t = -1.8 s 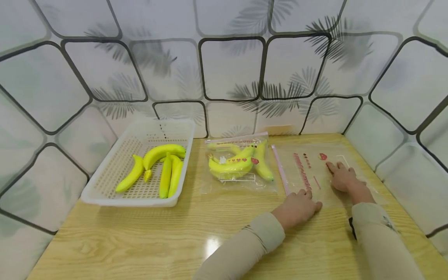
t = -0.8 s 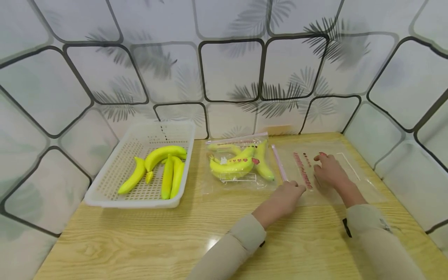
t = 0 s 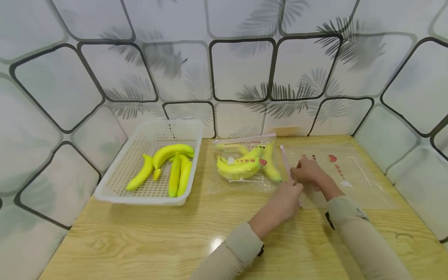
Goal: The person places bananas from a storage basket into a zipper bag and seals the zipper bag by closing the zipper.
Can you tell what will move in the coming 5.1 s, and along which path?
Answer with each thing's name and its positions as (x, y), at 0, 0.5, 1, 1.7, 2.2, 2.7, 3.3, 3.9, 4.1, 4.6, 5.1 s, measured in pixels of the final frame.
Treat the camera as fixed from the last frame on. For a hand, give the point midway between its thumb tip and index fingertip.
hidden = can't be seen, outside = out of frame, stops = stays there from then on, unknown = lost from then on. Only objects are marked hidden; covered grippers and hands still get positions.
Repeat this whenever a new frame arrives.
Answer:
clear zipper bag with pink seal: (335, 176) (337, 176) (342, 174) (331, 171) (319, 167) (287, 166) (271, 169) (264, 171) (259, 172) (257, 175) (257, 175)
left hand: (298, 197) (301, 182) (299, 169) (293, 161) (287, 162) (263, 164) (236, 159) (227, 160) (227, 162) (224, 163) (224, 156)

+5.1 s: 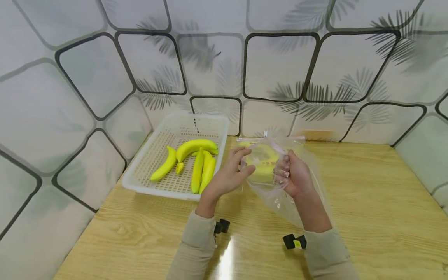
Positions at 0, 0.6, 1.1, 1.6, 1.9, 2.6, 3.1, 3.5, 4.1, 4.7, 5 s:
yellow banana with green tip: (197, 171) (197, 171) (197, 171) (198, 171) (198, 170) (192, 161) (190, 142) (207, 149) (224, 149) (242, 157) (252, 159)
left hand: (251, 157) (206, 148) (199, 162) (195, 159) (196, 160) (192, 144) (179, 131) (197, 137) (212, 147) (230, 159) (240, 164)

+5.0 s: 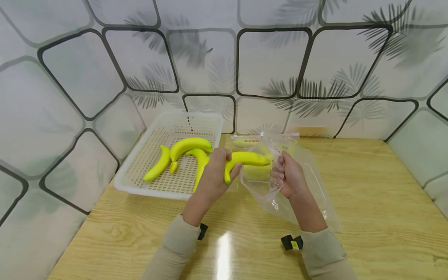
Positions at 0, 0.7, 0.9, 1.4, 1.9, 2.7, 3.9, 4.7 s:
clear zipper bag with pink seal: (282, 182) (282, 182) (282, 183) (284, 180) (283, 180) hidden (280, 179) (291, 174)
yellow banana with green tip: (245, 158) (250, 164) (250, 166) (251, 176) (256, 180) (265, 180) (267, 176) (284, 177)
left hand: (234, 162) (240, 162) (240, 163) (244, 171) (243, 174) (240, 169) (240, 158) (250, 158)

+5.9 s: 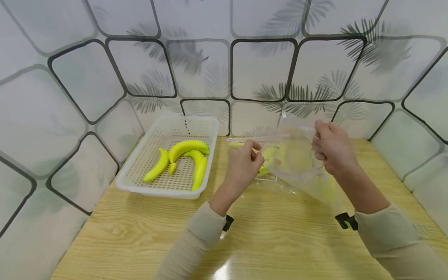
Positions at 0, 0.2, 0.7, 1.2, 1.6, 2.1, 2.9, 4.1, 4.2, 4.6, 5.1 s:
clear zipper bag with pink seal: (302, 165) (294, 171) (280, 174) (281, 178) stops
yellow banana with green tip: (329, 189) (325, 202) (321, 191) (317, 190) stops
curved yellow banana: (160, 166) (160, 166) (160, 166) (160, 166) (160, 166) (160, 166) (162, 171) (164, 172) (164, 171) (168, 167) (172, 160)
left hand: (259, 152) (257, 162) (249, 167) (239, 162) (205, 146) (164, 153) (163, 163) (172, 173) (172, 172) (173, 163) (175, 154)
right hand: (318, 129) (307, 140) (291, 154) (288, 156) (289, 156) (286, 158) stops

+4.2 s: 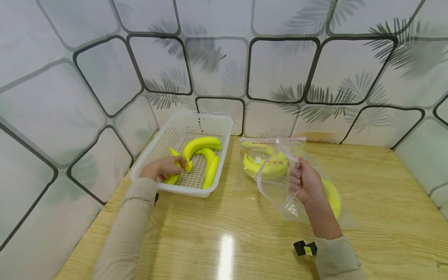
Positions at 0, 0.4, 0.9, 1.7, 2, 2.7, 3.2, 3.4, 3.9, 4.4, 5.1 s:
curved yellow banana: (176, 168) (180, 163) (185, 157) (207, 153) (217, 154) (235, 160) (246, 164) (255, 168) (261, 178) (258, 171) (251, 159)
left hand: (184, 169) (185, 160) (188, 151) (209, 147) (218, 150) (237, 160) (253, 163) (257, 166) (263, 175) (262, 169) (245, 150)

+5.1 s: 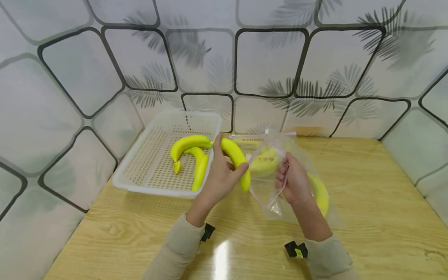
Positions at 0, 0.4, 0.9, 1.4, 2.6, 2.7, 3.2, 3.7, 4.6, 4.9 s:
curved yellow banana: (239, 160) (244, 163) (249, 171) (252, 177) (260, 176) (260, 175) (264, 175) (265, 175) (277, 188) (277, 188)
left hand: (235, 148) (238, 152) (243, 157) (247, 160) (244, 158) (244, 158) (244, 160) (244, 160) (246, 165) (246, 165)

